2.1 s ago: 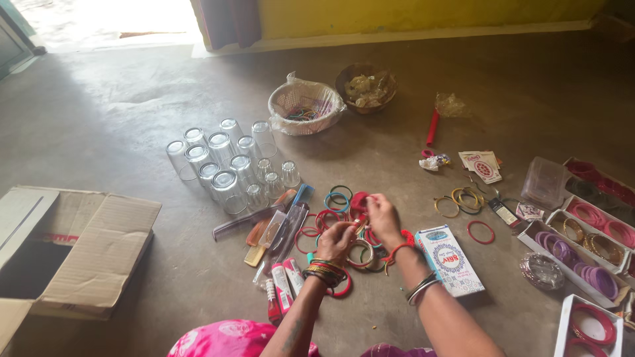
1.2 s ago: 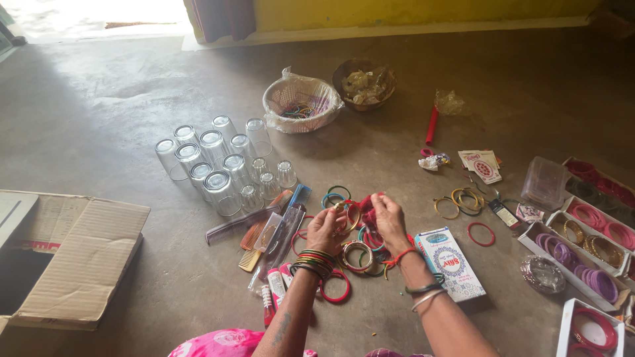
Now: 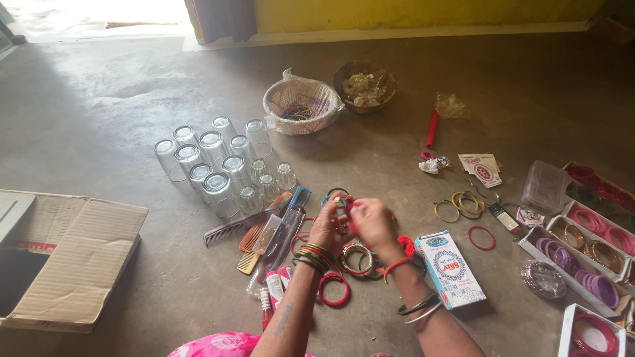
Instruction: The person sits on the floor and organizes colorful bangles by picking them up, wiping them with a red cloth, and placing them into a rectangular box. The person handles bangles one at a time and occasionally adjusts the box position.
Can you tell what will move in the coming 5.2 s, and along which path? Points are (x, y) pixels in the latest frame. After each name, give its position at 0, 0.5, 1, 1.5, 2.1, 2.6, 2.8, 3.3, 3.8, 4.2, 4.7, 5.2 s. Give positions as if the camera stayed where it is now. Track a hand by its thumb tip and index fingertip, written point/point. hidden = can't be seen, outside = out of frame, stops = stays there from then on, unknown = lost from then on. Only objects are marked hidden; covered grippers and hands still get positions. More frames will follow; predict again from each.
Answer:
red cloth: (352, 216) (353, 220) (362, 225) (375, 225) (358, 239) (354, 236) (355, 239) (398, 249) (434, 226) (452, 227) (458, 193) (441, 221)
white and blue rectangular box: (449, 269) (449, 269) (449, 269) (449, 269) (449, 269) (449, 269) (449, 269) (449, 269) (455, 262) (451, 256) (441, 196) (420, 208)
gold and red patterned bangle: (340, 211) (337, 209) (349, 221) (347, 216) (340, 213) (351, 211) (357, 216) (383, 213) (419, 203) (436, 204) (450, 160) (427, 197)
left hand: (334, 200)/(342, 193) (322, 200)/(334, 195) (340, 217)/(350, 207) (330, 210)/(338, 204) (340, 209)/(342, 203) (336, 195)/(357, 197) (345, 206)/(355, 207) (365, 197)/(379, 206) (426, 231)/(423, 219) (430, 254)/(421, 224) (423, 195)/(416, 188) (418, 243)/(427, 238)
right hand: (355, 209)/(358, 202) (364, 227)/(346, 217) (357, 214)/(352, 206) (367, 205)/(361, 204) (346, 224)/(341, 218) (349, 229)/(346, 220) (351, 234)/(350, 231) (387, 220)/(395, 225) (428, 208)/(432, 215) (445, 213)/(442, 219) (455, 171)/(450, 177) (435, 205)/(434, 211)

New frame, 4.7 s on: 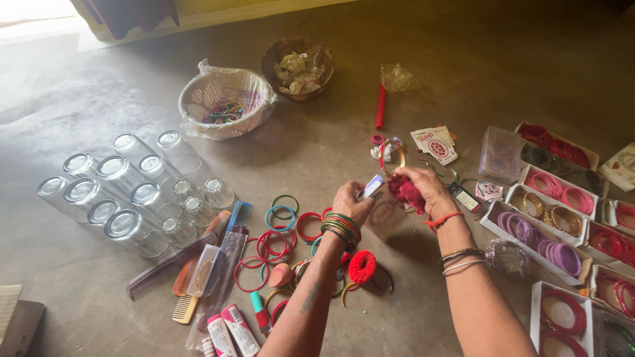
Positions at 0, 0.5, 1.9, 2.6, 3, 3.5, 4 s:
red cloth: (406, 192) (394, 220) (328, 257) (306, 252) (305, 245) (289, 243) (283, 256)
white and blue rectangular box: (385, 206) (368, 215) (371, 226) stops
gold and red patterned bangle: (392, 158) (376, 196) (365, 213) stops
gold and red patterned bangle: (306, 274) (306, 274) (306, 278) (308, 259) (303, 251) (289, 248) (295, 259)
left hand: (370, 198)/(362, 191) (373, 247)/(383, 240) (312, 296)/(313, 293) (309, 264)/(312, 253) (302, 254)/(308, 244) (288, 253)/(297, 242) (294, 260)/(299, 252)
right hand: (399, 169)/(395, 176) (386, 203)/(386, 209) (319, 235)/(318, 233) (298, 241)/(297, 240) (286, 226)/(289, 237) (282, 222)/(286, 229) (283, 250)/(276, 239)

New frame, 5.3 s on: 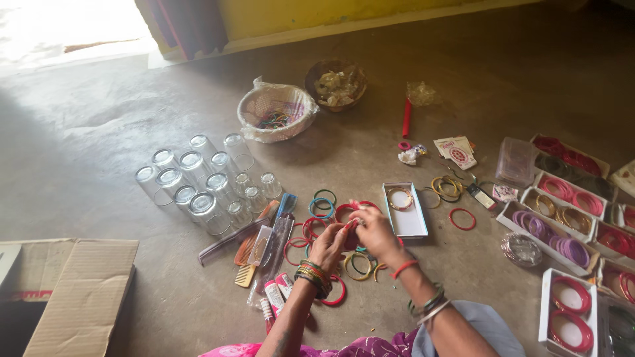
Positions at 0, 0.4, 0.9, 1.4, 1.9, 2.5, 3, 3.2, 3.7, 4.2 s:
red cloth: (352, 234) (347, 220) (344, 198) (336, 212) (347, 222) (358, 225) (365, 223) (353, 220) (320, 198) (348, 226)
gold and red patterned bangle: (348, 228) (341, 226) (336, 216) (332, 225) (338, 224) (356, 212) (365, 217) (369, 212) (354, 226) (351, 216)
left hand: (343, 231)/(343, 226) (341, 227)/(341, 225) (341, 222)/(338, 211) (321, 214)/(330, 218) (328, 211)/(337, 204) (354, 219)/(352, 213) (371, 234)/(363, 202) (348, 224)/(346, 214) (327, 197)/(317, 188) (340, 197)/(339, 196)
right hand: (358, 224)/(351, 215) (354, 222)/(346, 213) (336, 218)/(338, 206) (340, 205)/(338, 197) (349, 213)/(346, 213) (363, 204)/(360, 211) (369, 205)/(357, 205) (381, 211)/(371, 214) (353, 226)/(344, 226) (364, 208)/(360, 226)

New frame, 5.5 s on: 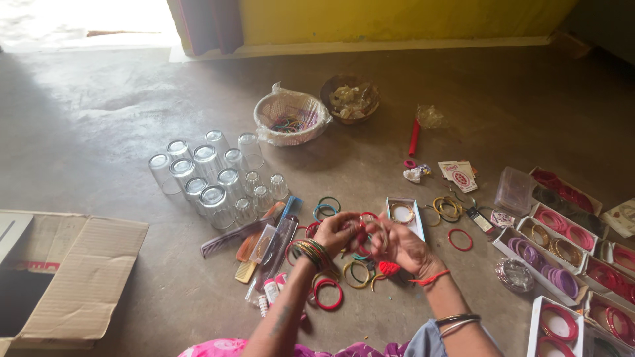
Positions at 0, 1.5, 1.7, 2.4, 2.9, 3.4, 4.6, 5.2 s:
gold and red patterned bangle: (369, 226) (370, 220) (369, 228) (370, 222) (367, 223) (364, 232) (370, 213) (357, 231)
left hand: (359, 223)/(360, 214) (357, 224)/(352, 215) (357, 226)/(353, 217) (358, 225)/(357, 218) (365, 221)/(362, 209) (362, 232)/(361, 221) (358, 221)/(352, 214) (342, 215)/(347, 217)
right hand: (385, 219)/(372, 232) (389, 210)/(382, 219) (381, 220)/(373, 230) (390, 211)/(380, 219) (375, 213)/(368, 225) (366, 225)/(365, 243) (393, 208)/(381, 211) (355, 242)/(361, 217)

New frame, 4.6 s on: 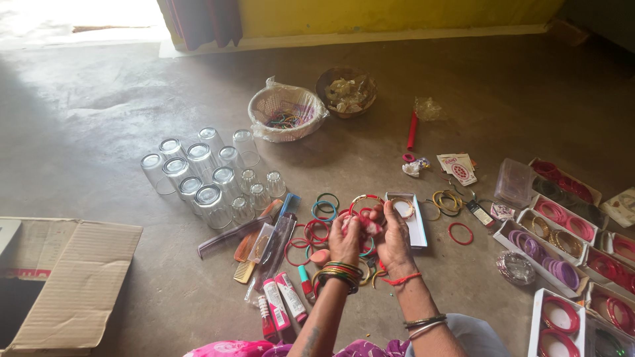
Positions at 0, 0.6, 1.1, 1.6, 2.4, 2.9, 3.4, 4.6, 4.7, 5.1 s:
red cloth: (361, 227) (359, 227) (346, 222) (366, 212) (376, 215) (363, 228) (367, 209) (358, 253) (356, 254) (356, 245)
gold and red patterned bangle: (366, 210) (354, 229) (338, 224) (338, 216) (319, 220) (338, 227) (343, 217) (328, 218) (340, 220) (390, 219)
left hand: (354, 219)/(349, 212) (338, 213)/(344, 215) (318, 204)/(327, 209) (325, 205)/(335, 208) (301, 218)/(314, 222) (322, 221)/(333, 224) (331, 201)/(341, 214) (316, 211)/(326, 216) (324, 214)/(333, 219) (371, 217)/(378, 221)
right hand: (390, 205)/(378, 208) (352, 241)/(357, 215) (360, 244)/(355, 217) (385, 206)/(382, 201) (409, 210)/(403, 197) (375, 211)/(370, 199) (367, 209)/(364, 197) (350, 236)/(345, 241) (355, 229)/(353, 230) (402, 221)/(402, 219)

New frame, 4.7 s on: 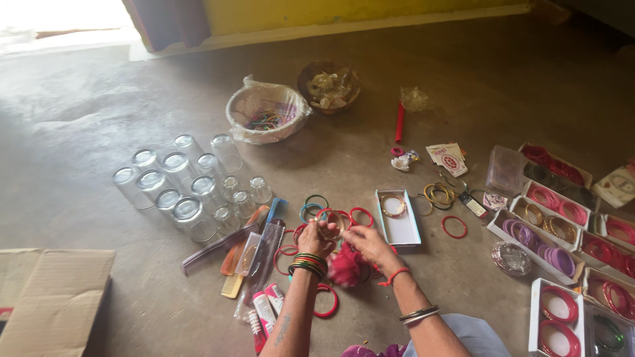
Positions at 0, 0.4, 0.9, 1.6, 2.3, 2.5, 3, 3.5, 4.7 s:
red cloth: (346, 265) (346, 255) (346, 255) (346, 255) (347, 255) (345, 256) (356, 247) stops
gold and red patterned bangle: (329, 225) (381, 219) (400, 229) stops
plain red bangle: (361, 218) (361, 218) (361, 218) (360, 219) (332, 238) (333, 237) (343, 230) (345, 232) (355, 235)
left hand: (312, 219)/(323, 223) (362, 217)/(369, 221) (382, 229)/(382, 224) (356, 229)/(357, 223) (334, 239)/(330, 232) (338, 247)/(336, 243) (346, 235)/(342, 233) (352, 237)/(350, 232) (354, 243)/(355, 237)
right hand: (345, 234)/(343, 234) (394, 220)/(393, 218) (410, 231)/(417, 225) (368, 234)/(368, 227) (355, 251)/(350, 243) (349, 248)/(336, 236) (361, 242)/(358, 222) (360, 243)/(357, 228) (365, 233)/(358, 224)

